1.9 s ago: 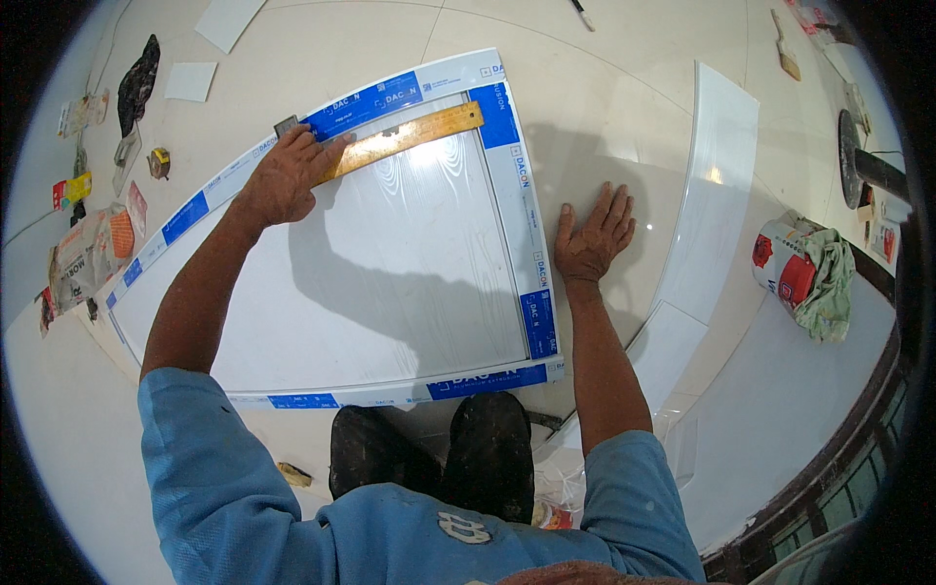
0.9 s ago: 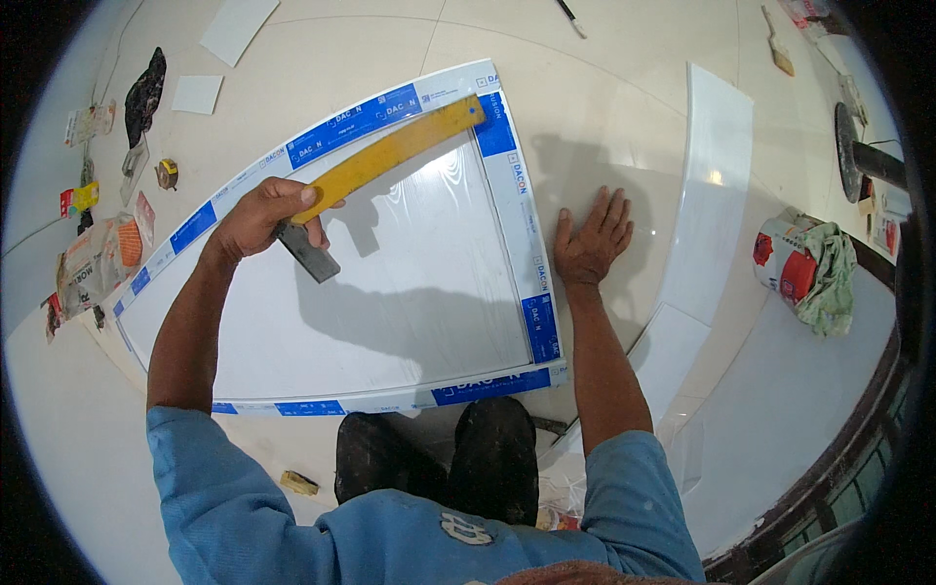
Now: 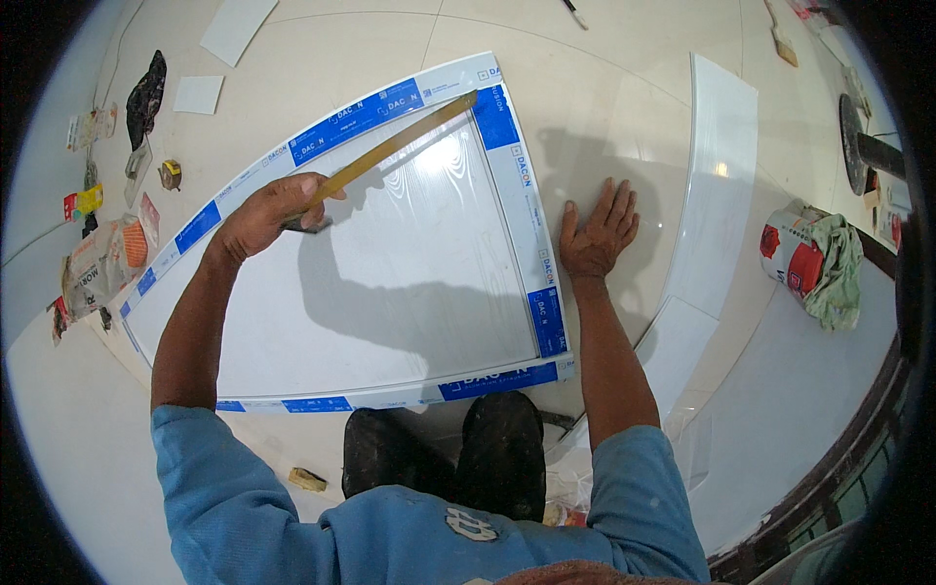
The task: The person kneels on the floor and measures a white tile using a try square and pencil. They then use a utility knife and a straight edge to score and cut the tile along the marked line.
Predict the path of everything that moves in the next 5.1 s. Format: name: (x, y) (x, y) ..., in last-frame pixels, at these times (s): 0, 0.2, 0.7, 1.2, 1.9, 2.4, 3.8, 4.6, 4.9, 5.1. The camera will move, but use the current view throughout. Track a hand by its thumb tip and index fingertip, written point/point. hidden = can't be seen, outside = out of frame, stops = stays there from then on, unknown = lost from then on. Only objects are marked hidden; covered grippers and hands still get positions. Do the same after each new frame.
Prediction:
yellow try square with metal handle: (380, 152) (395, 154) (399, 147) (401, 145) (402, 144) (405, 144) (402, 143) (473, 311) (560, 424) (544, 459)
left hand: (317, 181)/(329, 204) (337, 202)/(330, 185) (340, 184)/(352, 142) (347, 186)/(359, 135) (350, 182)/(360, 131) (352, 178)/(363, 129) (352, 177)/(361, 130) (438, 367)/(424, 338) (505, 450)/(505, 427) (532, 482)/(528, 454)
right hand: (570, 204)/(612, 182) (571, 204)/(612, 181) (572, 204)/(614, 182) (572, 205)/(613, 181) (572, 207)/(613, 183) (572, 206)/(613, 183) (572, 204)/(613, 182) (556, 287)/(547, 265) (561, 417)/(552, 405) (546, 455)/(542, 443)

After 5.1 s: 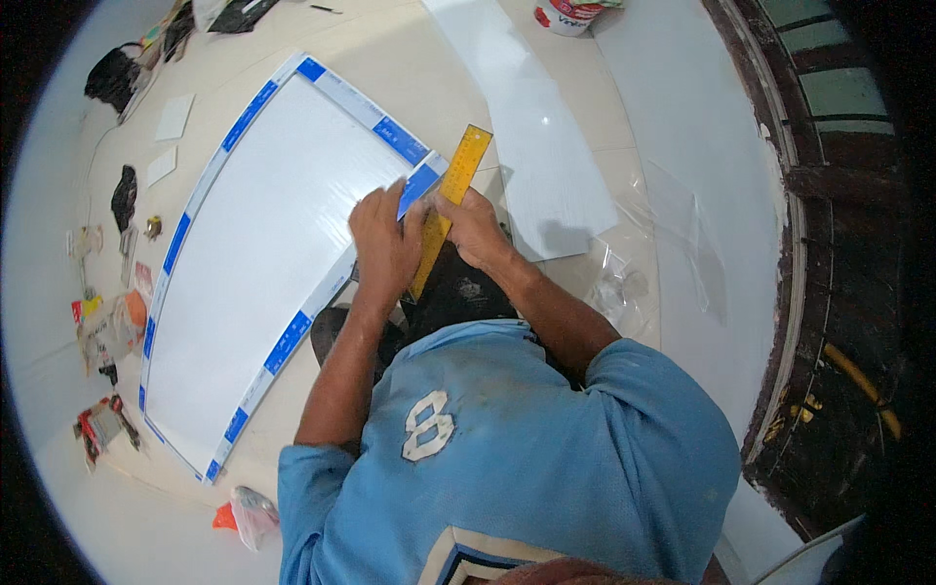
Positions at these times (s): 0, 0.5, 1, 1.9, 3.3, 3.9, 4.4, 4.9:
yellow try square with metal handle: (445, 209) (414, 254) (378, 288) (350, 324) (286, 325) (286, 324) (322, 223) (354, 184)
short white rectangular tile panel: (553, 181) (553, 181) (541, 164) (497, 138) (358, 222) (367, 213) (424, 151) (447, 135)
left hand: (424, 207)/(400, 182) (425, 194)/(428, 192) (384, 222)/(385, 215) (363, 278)/(364, 266) (273, 283)/(272, 266) (275, 277)/(273, 259) (326, 170)/(330, 167) (366, 146)/(369, 147)
right hand: (434, 195)/(427, 191) (514, 204)/(538, 189) (538, 231)/(582, 217) (564, 177)/(586, 181) (527, 212)/(555, 190) (530, 197)/(550, 177) (521, 159)/(542, 154) (523, 160)/(539, 154)

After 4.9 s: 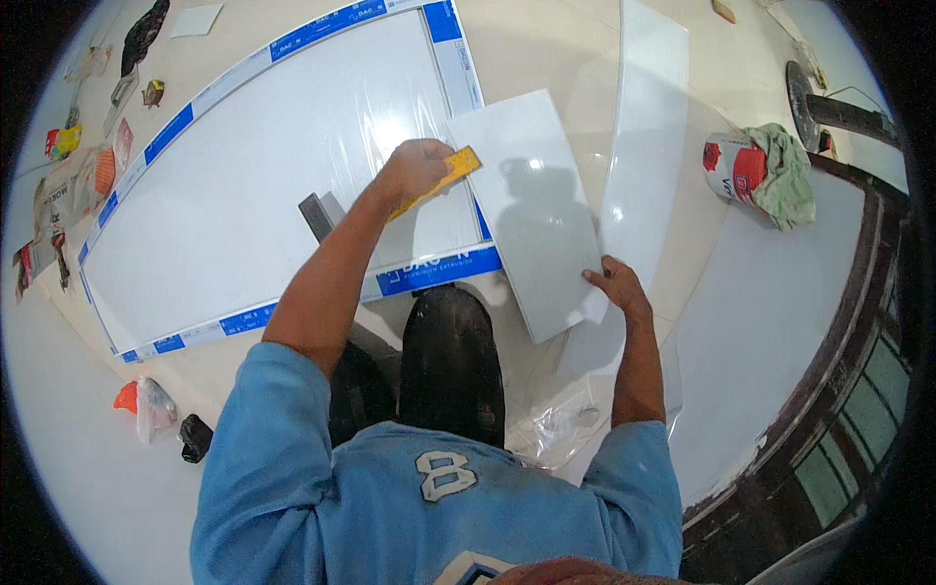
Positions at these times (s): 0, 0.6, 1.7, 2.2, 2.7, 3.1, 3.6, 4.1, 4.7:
yellow try square with metal handle: (408, 202) (370, 212) (367, 188) (367, 189) (363, 183) stops
short white rectangular tile panel: (537, 208) (532, 180) stops
black and white marking pen: outside outside (601, 124) (591, 104) (515, 105) (510, 130) (511, 137) (511, 146) (509, 147)
left hand: (448, 168)/(449, 163) (446, 179)/(448, 176) (447, 149)/(448, 149) (441, 152)/(446, 150) (442, 150)/(445, 148) stops
right hand: (583, 275)/(599, 272) outside (625, 142)/(616, 126) (613, 128)/(595, 130) (513, 122)/(508, 105) (500, 125)/(494, 120) (492, 132)/(493, 128) (491, 140)/(494, 137) (488, 138)/(492, 137)

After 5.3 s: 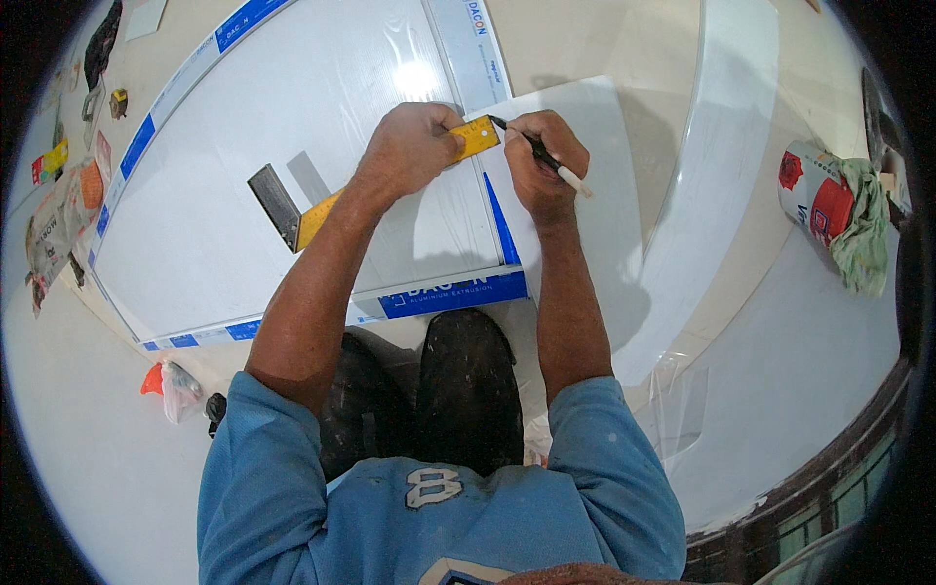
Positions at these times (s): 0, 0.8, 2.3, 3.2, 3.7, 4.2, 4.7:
yellow try square with metal handle: (354, 192) (351, 193) (334, 276) (377, 256) (384, 265) stops
short white rectangular tile panel: (576, 215) (576, 215) (550, 216) (554, 142) (546, 142) stops
black and white marking pen: (541, 154) (540, 154) (634, 233) (649, 159) (564, 269) (556, 261) (553, 259)
left hand: (459, 140)/(455, 139) (456, 139)/(457, 136) (418, 233)/(419, 225) (481, 228)/(478, 222) (476, 236)/(481, 225) (482, 234)/(484, 224) (485, 231)/(482, 222)
right hand: (513, 134)/(518, 134) (514, 135)/(517, 133) (614, 206)/(629, 208) (628, 115)/(635, 99) (550, 248)/(550, 233) (536, 241)/(540, 228) (533, 240)/(537, 226)

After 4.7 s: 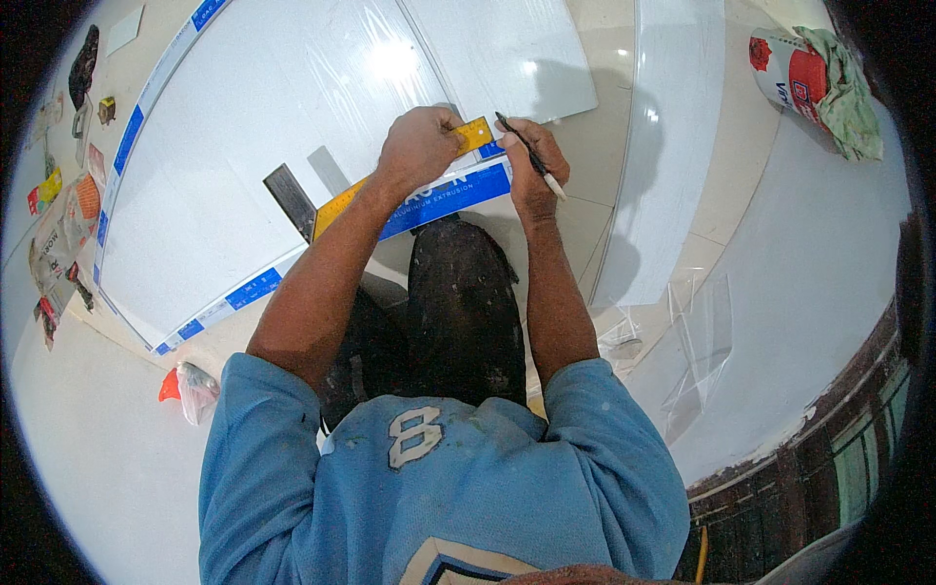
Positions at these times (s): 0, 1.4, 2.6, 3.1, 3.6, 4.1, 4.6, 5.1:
yellow try square with metal handle: (367, 187) (366, 183) (366, 180) (365, 181) (361, 192) (331, 291) (404, 418) (621, 319)
black and white marking pen: (532, 155) (525, 158) (525, 157) (522, 157) (576, 193) hidden hidden hidden
left hand: (458, 137)/(456, 133) (458, 135)/(457, 132) (457, 137)/(456, 133) (457, 135)/(457, 133) (441, 145)/(444, 136) (336, 217)/(337, 208) (296, 366)/(300, 330) (365, 309)/(364, 286)
right hand: (508, 139)/(509, 125) (505, 141)/(506, 129) (503, 141)/(505, 128) (502, 139)/(503, 130) (569, 178)/(560, 180) (561, 265)/(575, 256) (402, 417)/(412, 384) (609, 322)/(606, 322)

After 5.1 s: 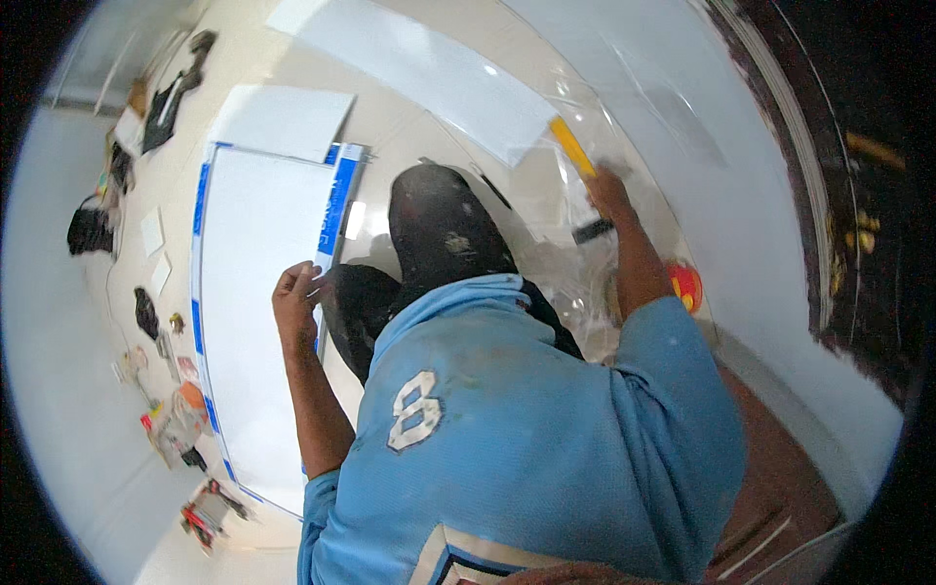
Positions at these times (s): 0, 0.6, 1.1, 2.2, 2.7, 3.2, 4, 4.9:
short white rectangular tile panel: (281, 121) (281, 121) (284, 120) (308, 78) stops
left hand: (307, 266)/(312, 264) (298, 178)/(303, 176) (305, 147)/(295, 160) (316, 117)/(313, 123) (285, 141)/(292, 138) (206, 180)/(207, 178) (192, 191)/(178, 201) (195, 193)/(182, 202)
right hand: (583, 178)/(587, 184) (455, 144)/(465, 140) (460, 159)/(469, 151) (468, 143)/(474, 131) (401, 105)/(400, 65) (245, 109)/(236, 103) (183, 160)/(175, 158) (151, 177)/(149, 166)

